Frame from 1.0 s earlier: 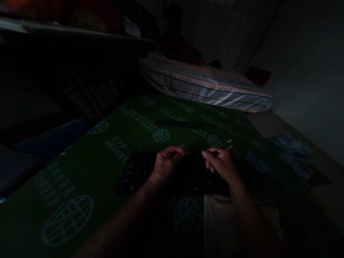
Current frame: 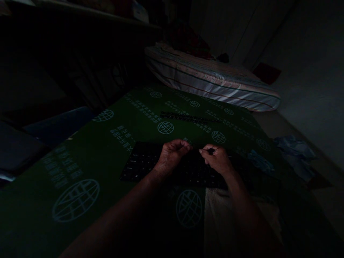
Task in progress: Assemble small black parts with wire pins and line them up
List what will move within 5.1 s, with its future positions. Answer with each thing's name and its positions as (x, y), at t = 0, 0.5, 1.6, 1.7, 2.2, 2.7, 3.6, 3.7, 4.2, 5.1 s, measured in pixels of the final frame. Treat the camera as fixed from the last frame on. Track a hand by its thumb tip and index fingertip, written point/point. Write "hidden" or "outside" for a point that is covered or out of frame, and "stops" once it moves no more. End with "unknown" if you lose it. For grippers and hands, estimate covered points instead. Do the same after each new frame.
small black keycap: hidden hidden hidden hidden (201, 150) (198, 148) (198, 150) (198, 147) (211, 130) (208, 124)
left hand: (191, 148)/(190, 149) (192, 154)/(195, 156) (198, 156)/(203, 154) (197, 156)/(202, 153) (197, 156)/(199, 150) (198, 151)/(195, 150) (197, 151)/(196, 149) (197, 150)/(196, 149) (193, 152)/(196, 151) (194, 154)/(197, 155)
right hand: (200, 151)/(203, 157) (201, 152)/(202, 150) (203, 148)/(204, 150) (202, 147)/(204, 151) (204, 145)/(205, 149) (208, 144)/(202, 139) (199, 154)/(193, 149) (202, 150)/(197, 145) (211, 133)/(208, 131) (207, 126)/(205, 123)

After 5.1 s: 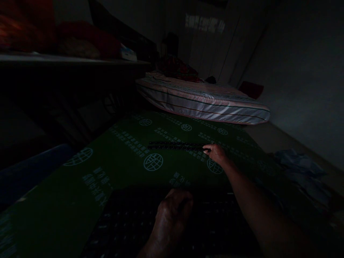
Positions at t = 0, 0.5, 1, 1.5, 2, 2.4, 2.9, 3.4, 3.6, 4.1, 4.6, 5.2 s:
wire keycap puller with black handle: hidden hidden hidden hidden hidden (233, 168) (243, 186) (237, 189) (229, 192) (220, 193) (215, 193) (211, 193)
left hand: (189, 202)/(194, 202) (189, 202)/(195, 202) (190, 202)/(194, 202) (189, 202)/(194, 201) (190, 202)/(194, 202) (190, 202)/(194, 202) (190, 197)/(190, 195) (189, 193)/(186, 190) (191, 195)/(187, 192) (185, 195)/(184, 192) (185, 197)/(185, 195) (188, 200)/(187, 197)
right hand: (205, 152)/(202, 148) (204, 152)/(202, 148) (204, 152)/(202, 148) (204, 152)/(202, 147) (210, 147)/(209, 144) (225, 160)/(219, 161) (228, 179)/(229, 181) (227, 185)/(220, 188) (218, 187)/(216, 191) (210, 192)/(210, 198) (207, 191)/(206, 197) (203, 192)/(202, 199)

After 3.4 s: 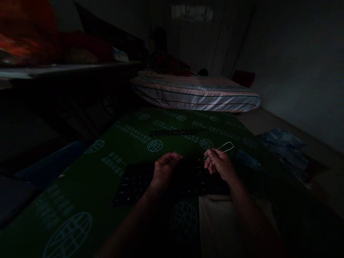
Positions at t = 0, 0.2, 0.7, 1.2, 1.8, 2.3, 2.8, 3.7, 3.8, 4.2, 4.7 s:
wire keycap puller with black handle: (216, 153) (211, 156) (205, 159) (202, 159) (199, 160) (204, 159) (207, 157) (208, 157) (209, 157) (203, 160) (206, 164)
left hand: (181, 159)/(179, 158) (183, 160)/(180, 159) (179, 160)/(178, 159) (179, 161)/(178, 160) (180, 162)/(180, 161) (180, 162)/(181, 162) (181, 163)/(180, 162) (184, 165)/(185, 166) (184, 166)/(187, 167) stops
right hand: (208, 150)/(205, 155) (203, 153)/(203, 158) (198, 158)/(198, 163) (196, 158)/(196, 164) (193, 160)/(193, 165) (195, 158)/(197, 163) (198, 156)/(200, 161) (199, 157)/(200, 161) (200, 156)/(201, 161) (198, 158)/(198, 162) (198, 162)/(198, 163)

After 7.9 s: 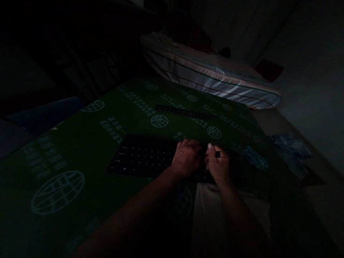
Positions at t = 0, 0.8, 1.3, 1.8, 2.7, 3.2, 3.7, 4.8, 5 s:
wire keycap puller with black handle: (218, 154) (217, 150) (212, 148) (215, 150) (222, 150) (222, 153) stops
left hand: (198, 156)/(201, 154) (199, 157)/(199, 155) (199, 156)/(200, 153) (199, 157)/(200, 154) (199, 156)/(202, 152) (198, 155)/(200, 150) (200, 154)/(202, 146) (201, 151)/(200, 146) (200, 151)/(199, 146)
right hand: (209, 146)/(206, 154) (207, 144)/(206, 153) (203, 143)/(201, 154) (206, 143)/(202, 153) (214, 141)/(208, 152) (214, 144)/(208, 151) stops

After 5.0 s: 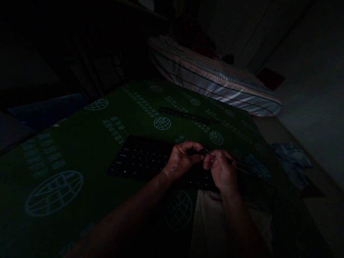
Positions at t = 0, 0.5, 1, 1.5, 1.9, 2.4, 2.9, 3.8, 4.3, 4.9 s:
left hand: (204, 157)/(203, 151) (208, 161)/(206, 151) (213, 166)/(208, 156) (212, 166)/(206, 157) (210, 163)/(204, 155) (206, 161)/(202, 153) (206, 160)/(205, 152) (205, 158)/(204, 150) (205, 159)/(205, 152) (207, 159)/(207, 153)
right hand: (218, 152)/(213, 156) (223, 151)/(217, 157) (224, 153)/(220, 158) (223, 154)/(218, 157) (222, 153)/(214, 154) (218, 152)/(210, 153) (219, 152)/(212, 152) (218, 153)/(211, 151) (213, 155)/(209, 153) (211, 157)/(209, 154)

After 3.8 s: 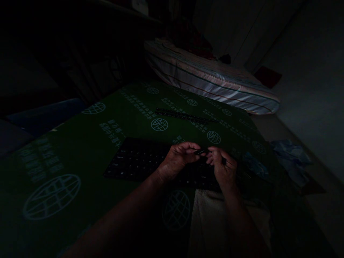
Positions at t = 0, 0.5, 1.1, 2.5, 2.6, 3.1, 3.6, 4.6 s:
left hand: (201, 158)/(200, 150) (201, 159)/(201, 151) (202, 158)/(202, 152) (202, 159)/(197, 156) (202, 159)/(198, 156) (202, 159)/(199, 157) (202, 156)/(198, 155) (198, 149)/(200, 161)
right hand: (214, 152)/(208, 150) (209, 155)/(205, 152) (207, 156)/(205, 154) (207, 159)/(205, 157) (206, 159)/(205, 157) (205, 159)/(206, 157) (206, 157)/(206, 156) (206, 158)/(203, 158)

